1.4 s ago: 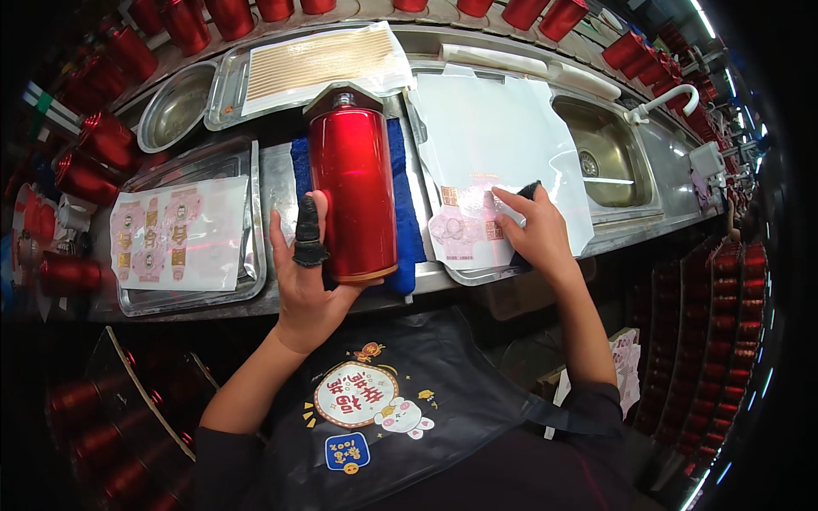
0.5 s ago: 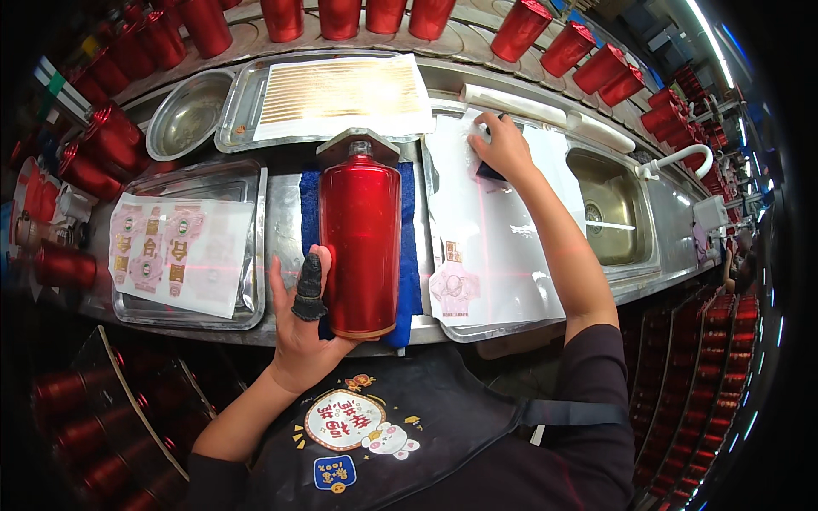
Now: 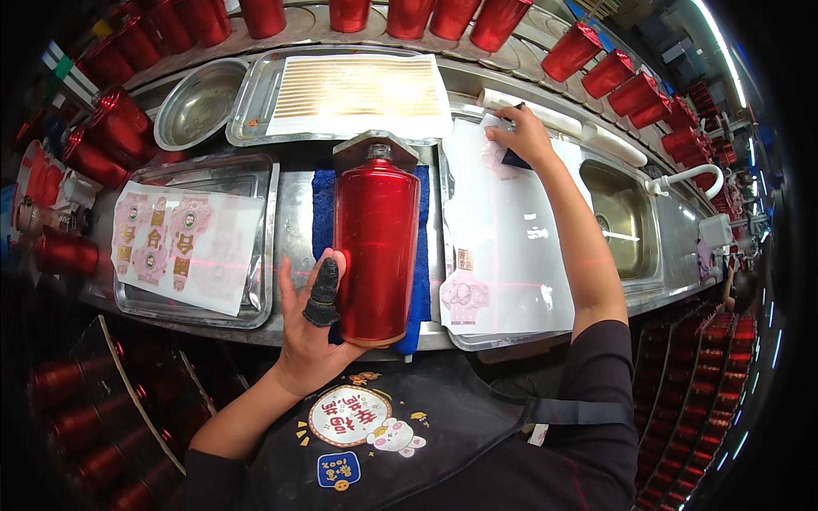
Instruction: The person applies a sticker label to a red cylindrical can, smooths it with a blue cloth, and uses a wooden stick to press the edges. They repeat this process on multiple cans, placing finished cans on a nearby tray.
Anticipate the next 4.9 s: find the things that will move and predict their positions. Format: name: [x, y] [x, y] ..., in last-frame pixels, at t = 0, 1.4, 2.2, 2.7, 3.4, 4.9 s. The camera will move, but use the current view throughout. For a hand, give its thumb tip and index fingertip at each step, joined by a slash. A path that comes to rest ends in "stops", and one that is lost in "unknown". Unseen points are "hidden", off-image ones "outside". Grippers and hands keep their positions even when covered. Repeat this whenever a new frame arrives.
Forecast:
translucent pink and gold decal label: [496, 151] [405, 328] [386, 255] stops
dark blue squeegee card: [515, 157] [520, 297] [449, 286] [451, 286] [450, 289] hidden
left hand: [382, 338]/[336, 258] [345, 352]/[307, 225] [375, 299]/[373, 242] [371, 296]/[363, 235] unknown
right hand: [490, 133]/[499, 114] [446, 279]/[466, 261] [400, 297]/[395, 217] [407, 289]/[400, 213] [405, 288]/[400, 211] [408, 271]/[431, 196]

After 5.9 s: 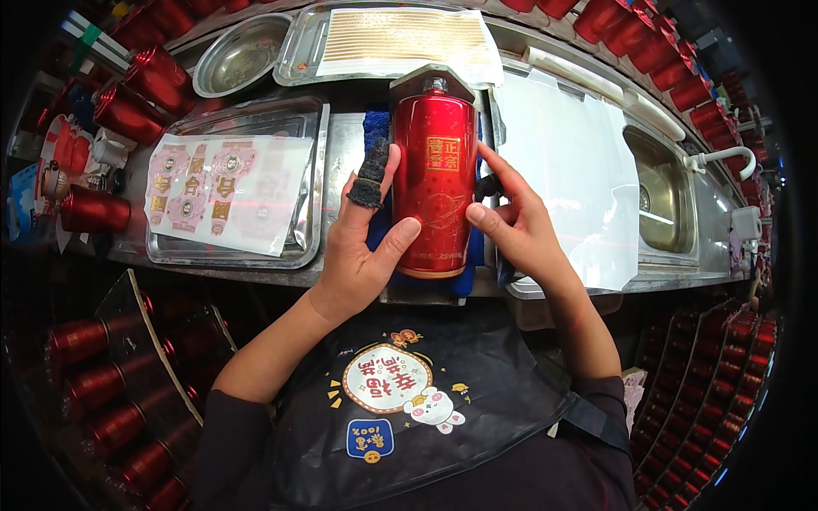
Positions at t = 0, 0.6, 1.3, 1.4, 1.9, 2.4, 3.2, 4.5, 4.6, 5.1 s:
dark blue squeegee card: [504, 262] [496, 222] [478, 83] [466, 116] [437, 280] [443, 220] [447, 292] [483, 200] [483, 201] [488, 126]
left hand: [417, 226]/[393, 152] [431, 247]/[393, 155] [432, 247]/[394, 155] [432, 245]/[393, 154] [403, 230]/[386, 158] [380, 224]/[374, 164] [393, 223]/[374, 163] [413, 229]/[376, 163] [413, 229]/[375, 164] [433, 270]/[383, 167]
right hand: [469, 207]/[480, 147] [483, 227]/[498, 182] [465, 107]/[471, 84] [460, 114]/[465, 88] [450, 286]/[453, 286] [435, 268]/[434, 258] [456, 292]/[458, 284] [487, 185]/[498, 189] [483, 183]/[497, 184] [475, 124]/[493, 120]

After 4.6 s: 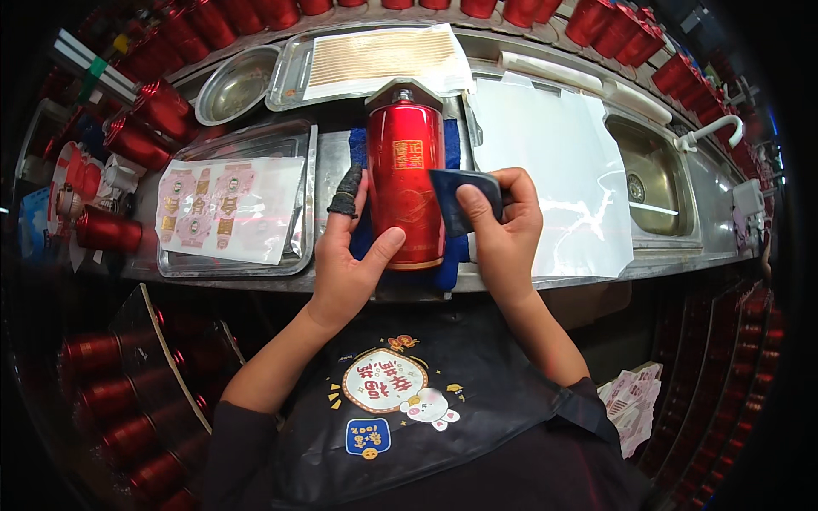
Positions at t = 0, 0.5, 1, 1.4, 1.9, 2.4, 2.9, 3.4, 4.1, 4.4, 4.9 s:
red cylindrical bottle: [406, 184] [411, 180] [420, 179] [420, 181] [422, 180] [420, 180] [421, 185] [424, 183] [420, 183] [425, 178] [427, 169]
translucent pink and gold decal label: [410, 189] [410, 189] [423, 190] hidden hidden hidden [419, 190] [411, 190] [391, 193] [384, 193] [415, 190]
dark blue squeegee card: [463, 199] [459, 127] [482, 183] [463, 180] [435, 263] [443, 258] [447, 243] [473, 200] [474, 212] [507, 187] [518, 223]
left hand: [398, 231]/[360, 175] [423, 271]/[368, 177] [436, 254]/[401, 177] [440, 254]/[390, 168] [436, 253]/[413, 186] [435, 260]/[401, 180] [419, 267]/[400, 198] [412, 262]/[413, 215] [427, 272]/[389, 181] [430, 277]/[391, 189] [373, 83]/[364, 107]
right hand: [460, 181]/[475, 181] [446, 127]/[464, 121] [455, 207]/[463, 196] [448, 198]/[453, 186] [444, 261]/[441, 253] [441, 246]/[453, 232] [442, 234]/[450, 219] [462, 212]/[477, 202] [465, 202]/[479, 202] [502, 176]/[512, 184] [520, 192]/[518, 196]

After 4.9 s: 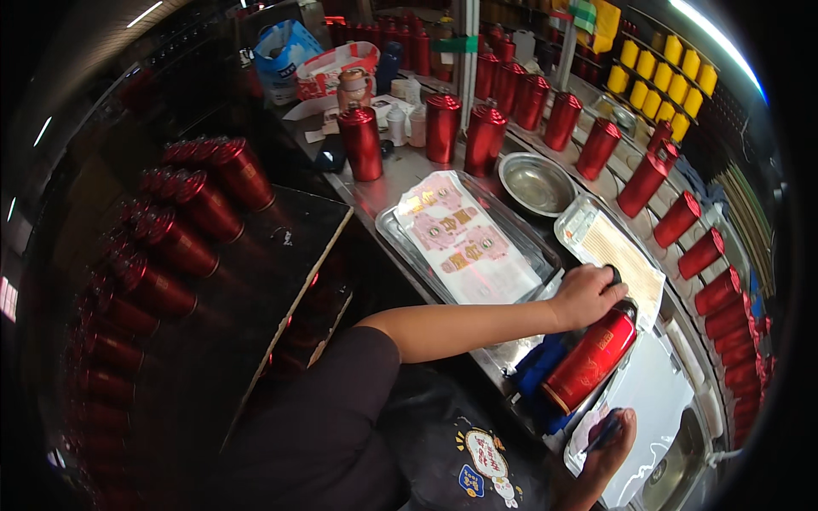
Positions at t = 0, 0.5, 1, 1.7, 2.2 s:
red cylindrical bottle: [592, 359] [597, 362] [417, 352] [108, 344] [118, 342]
dark blue squeegee card: [603, 431] [592, 407] [535, 368] [530, 343] [553, 367]
left hand: [622, 289]/[602, 294] [638, 304]/[623, 295] [386, 299]/[370, 283] [112, 291]/[105, 302] [173, 227]/[161, 222]
right hand: [621, 414]/[617, 416] [558, 405]/[608, 379] [510, 379]/[527, 315] [518, 352]/[519, 321] [549, 348]/[546, 342]

